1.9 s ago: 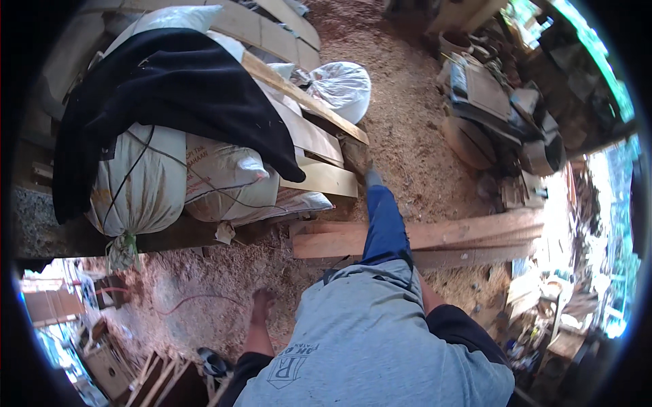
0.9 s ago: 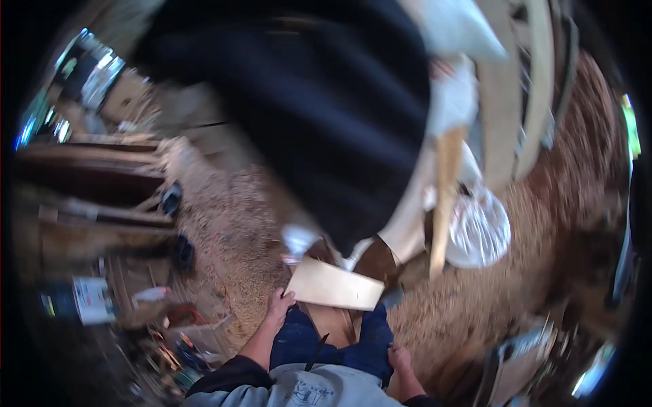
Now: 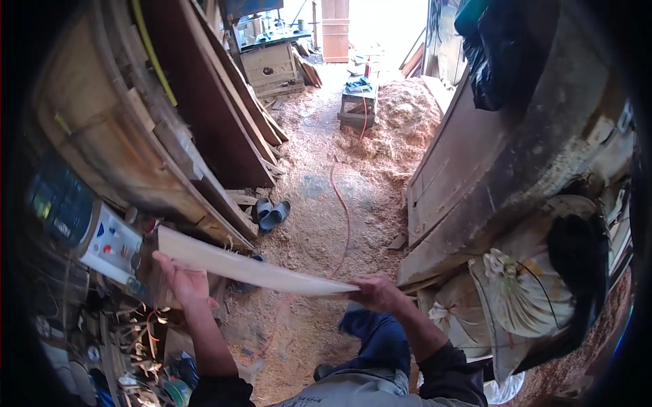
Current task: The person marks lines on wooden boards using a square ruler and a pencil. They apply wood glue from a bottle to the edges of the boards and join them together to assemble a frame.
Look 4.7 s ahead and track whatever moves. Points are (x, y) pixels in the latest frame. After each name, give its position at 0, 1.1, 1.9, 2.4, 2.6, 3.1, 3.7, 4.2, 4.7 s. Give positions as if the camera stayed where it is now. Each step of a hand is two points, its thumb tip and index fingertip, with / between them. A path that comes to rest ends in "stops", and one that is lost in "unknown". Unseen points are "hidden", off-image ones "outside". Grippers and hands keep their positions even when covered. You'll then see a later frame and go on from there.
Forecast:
thin pale plywood panel: (255, 271) (362, 111) (381, 36) (383, 54) (380, 57) (377, 57) (380, 53) (378, 52) (371, 51)
left hand: (155, 261)/(168, 239) (284, 157)/(283, 161) (281, 91)/(280, 94) (322, 65)/(321, 68) (334, 64)/(333, 66) (343, 63)/(343, 66) (344, 67)/(347, 69) (339, 64)/(343, 66) (332, 60)/(336, 61)
right hand: (347, 297)/(344, 286) (364, 111)/(368, 115) (359, 40)/(361, 43) (360, 51)/(362, 54) (360, 52)/(363, 55) (358, 53)/(361, 56) (354, 54)/(356, 54) stops

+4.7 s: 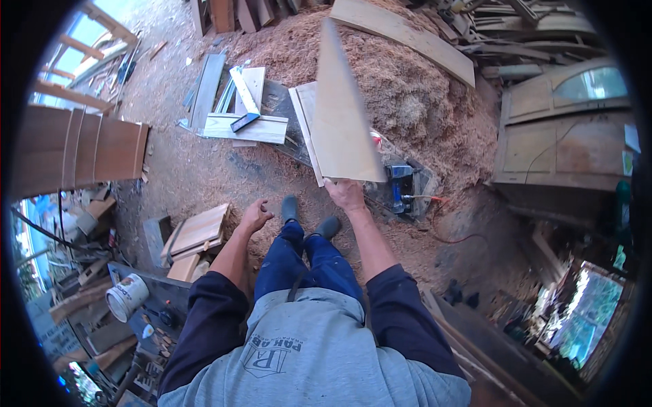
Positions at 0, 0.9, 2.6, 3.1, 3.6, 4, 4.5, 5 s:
thin pale plywood panel: (344, 117) (372, 119) (330, 132) (317, 125) (298, 119) (328, 154) (343, 122) (359, 134)
short grooved wooden board: (247, 127) (247, 127) (243, 128) (304, 185) (327, 173) (338, 153) (373, 147) (393, 163)
left hand: (274, 216)/(267, 199) (225, 135)/(215, 131) (234, 144)/(213, 118) (318, 222)/(270, 171) (312, 184)/(308, 156) (325, 174)/(319, 156) (296, 99)/(322, 86) (318, 114)/(334, 112)
right hand: (328, 180)/(332, 157) (329, 175)/(333, 166) (325, 167)/(327, 161) (321, 167)/(324, 157) (322, 173)/(321, 163) (346, 179)/(345, 156) (346, 176)/(350, 158) (369, 175)/(374, 155)

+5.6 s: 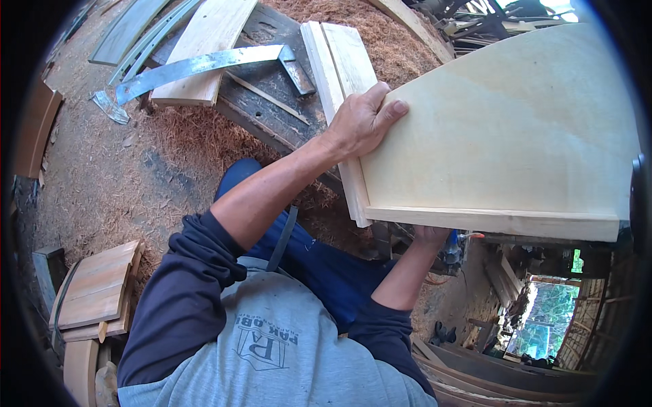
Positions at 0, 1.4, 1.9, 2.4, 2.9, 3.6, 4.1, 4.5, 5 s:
thin pale plywood panel: (499, 137) (446, 156) (446, 156) (446, 156) (460, 169) (470, 170) (470, 176) (469, 176) (487, 170)
short grooved wooden board: (494, 221) (485, 266) (450, 221) (442, 207) (448, 220) (458, 217) (462, 236) (454, 225) (469, 223)
left hand: (410, 104)/(386, 108) (379, 232)/(373, 196) (373, 233)/(366, 208) (366, 233)/(364, 212) (351, 139)/(379, 98) (352, 145)/(379, 94) (349, 141)/(385, 103) (350, 139)/(383, 101) (361, 215)/(369, 185)
right hand: (442, 208)/(447, 179) (441, 237)/(440, 211) (373, 252)/(394, 211) (365, 224)/(385, 208) (346, 236)/(395, 212) (350, 234)/(386, 213) (386, 238)/(442, 228) (388, 233)/(427, 216) (380, 232)/(425, 217)

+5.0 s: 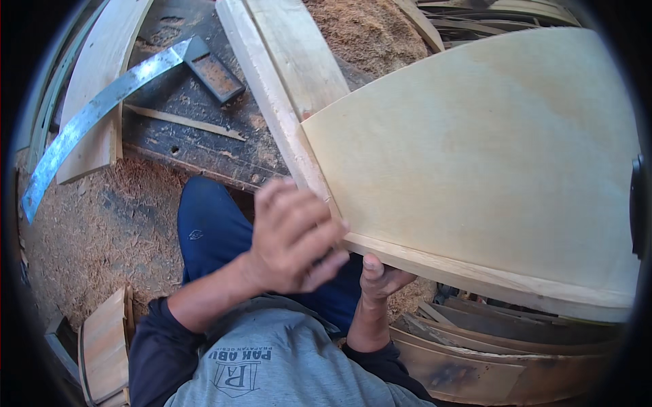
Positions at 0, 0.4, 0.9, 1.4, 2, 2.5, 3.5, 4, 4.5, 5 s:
thin pale plywood panel: (479, 158) (479, 158) (479, 158) (479, 158) (479, 158) (479, 158) (83, 52) (39, 116) (48, 94) (48, 94)
short grooved wooden board: (487, 282) (551, 280) (558, 214) (558, 214) (558, 214) (522, 192) (483, 184) (434, 202) (297, 94) (223, 153)
left hand: (339, 247)/(343, 214) (348, 248)/(348, 231) (337, 238)/(339, 227) (340, 253)/(326, 237) (379, 299)/(364, 296) (473, 50)/outside unknown
right hand: (368, 259)/(420, 226) (349, 245)/(400, 221) (372, 253)/(438, 217) (405, 215)/(445, 182) (494, 217)/(485, 150) (449, 208)/(450, 155) (466, 178)/(456, 152) (438, 174)/(429, 132) (409, 121)/(403, 61) (520, 103)/(526, 101)

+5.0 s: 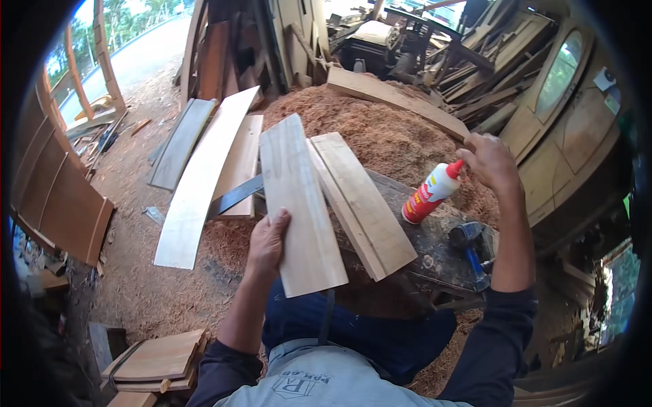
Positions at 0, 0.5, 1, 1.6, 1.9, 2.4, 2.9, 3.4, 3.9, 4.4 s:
short grooved wooden board: (301, 207) (318, 197) (349, 197) (350, 210) stops
blue pneumatic nail gun: (473, 254) (473, 254) (473, 254) (473, 254) (473, 254) (473, 254) (473, 252) (492, 240) (533, 248) (505, 251)
orange air hose: (508, 250) (508, 250) (508, 250) (508, 250) (508, 250) (512, 252) (498, 304) (479, 311) (468, 336) (483, 346)
left hand: (277, 210)/(289, 211) (307, 196)/(310, 196) (342, 193)/(336, 187) (318, 210)/(297, 184) (398, 276)/(401, 244) (465, 267)/(456, 263) (473, 246)/(473, 251) (500, 242)/(492, 238) (539, 263)/(532, 250) (515, 260)/(512, 262)
right hand: (460, 147)/(469, 142) (455, 146)/(456, 150) (457, 157)/(455, 156) (467, 187)/(475, 177) (469, 272)/(479, 261) (477, 260)/(472, 259) (496, 300)/(498, 292) (485, 308)/(484, 300) (500, 318)/(489, 311) (498, 310)/(492, 311)

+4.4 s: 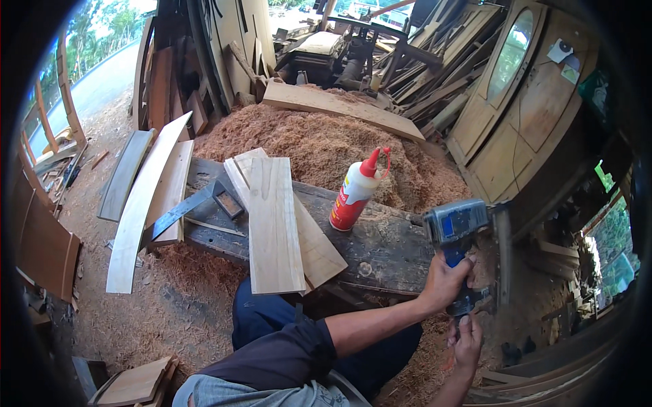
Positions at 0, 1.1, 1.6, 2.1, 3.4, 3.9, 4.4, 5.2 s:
short grooved wooden board: (274, 225) (274, 225) (280, 225) (319, 185) (368, 241) (381, 255) (423, 219) (423, 218)
red and white glue bottle: (354, 193) (354, 193) (368, 196) (518, 206) (532, 263) (527, 264) (609, 153) (599, 148)
blue pneumatic nail gun: (464, 249) (417, 257) (424, 265) stops
left hand: (472, 258)/(468, 262) (266, 251)/(248, 231) (273, 240)/(266, 240) (312, 196)/(317, 191) (378, 261)/(375, 251) (378, 257)/(381, 256) (401, 217)/(418, 222) (399, 213)/(418, 223)
right hand: (461, 316)/(454, 317) (420, 281)/(424, 260) (368, 200)/(362, 183) (537, 233)/(513, 178) (569, 263)/(550, 241) (565, 265)/(538, 235) (619, 169)/(597, 117) (595, 177)/(580, 100)

